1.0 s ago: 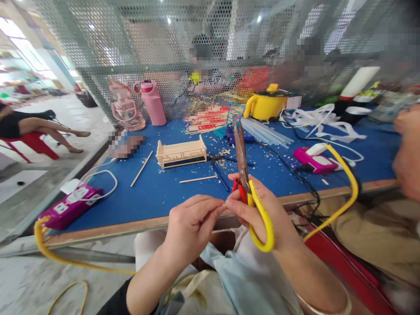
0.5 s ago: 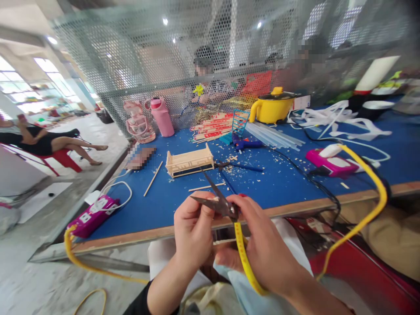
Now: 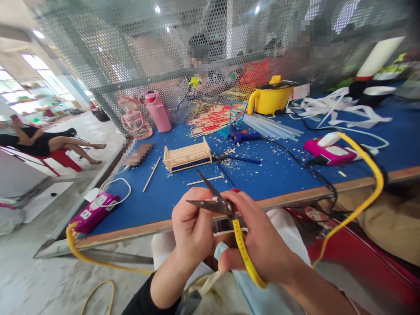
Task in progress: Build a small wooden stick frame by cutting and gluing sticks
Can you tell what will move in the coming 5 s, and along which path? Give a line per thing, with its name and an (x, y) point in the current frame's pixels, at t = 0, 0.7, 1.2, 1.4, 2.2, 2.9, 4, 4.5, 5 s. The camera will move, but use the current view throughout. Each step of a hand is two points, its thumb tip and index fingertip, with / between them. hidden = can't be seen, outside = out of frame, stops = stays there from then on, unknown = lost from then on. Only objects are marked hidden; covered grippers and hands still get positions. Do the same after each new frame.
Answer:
scissors with yellow and red handles: (234, 216) (236, 221) (239, 218) (269, 180) (267, 161) (267, 161) (267, 161) (267, 161) (255, 163)
wooden stick frame: (188, 156) (188, 156) (188, 156) (188, 156) (188, 156) (185, 160) (193, 141) (186, 133) (180, 137)
tiny wooden stick piece: hidden hidden (216, 199) (211, 190) (211, 175) hidden (207, 150) hidden hidden
left hand: (211, 199)/(219, 204) (210, 204)/(219, 207) (213, 199)/(218, 202) (208, 192)/(213, 196) (214, 174)/(219, 183) (193, 148)/(197, 150) (188, 144)/(186, 141) (180, 140)/(176, 136) (176, 137)/(172, 134)
right hand: (213, 270)/(221, 198) (218, 278)/(219, 204) (222, 227)/(221, 208) (258, 195)/(273, 177) (209, 176)/(208, 180) (202, 130)/(205, 130) (214, 148)/(208, 149) (206, 163)/(209, 168) (235, 162)/(236, 170)

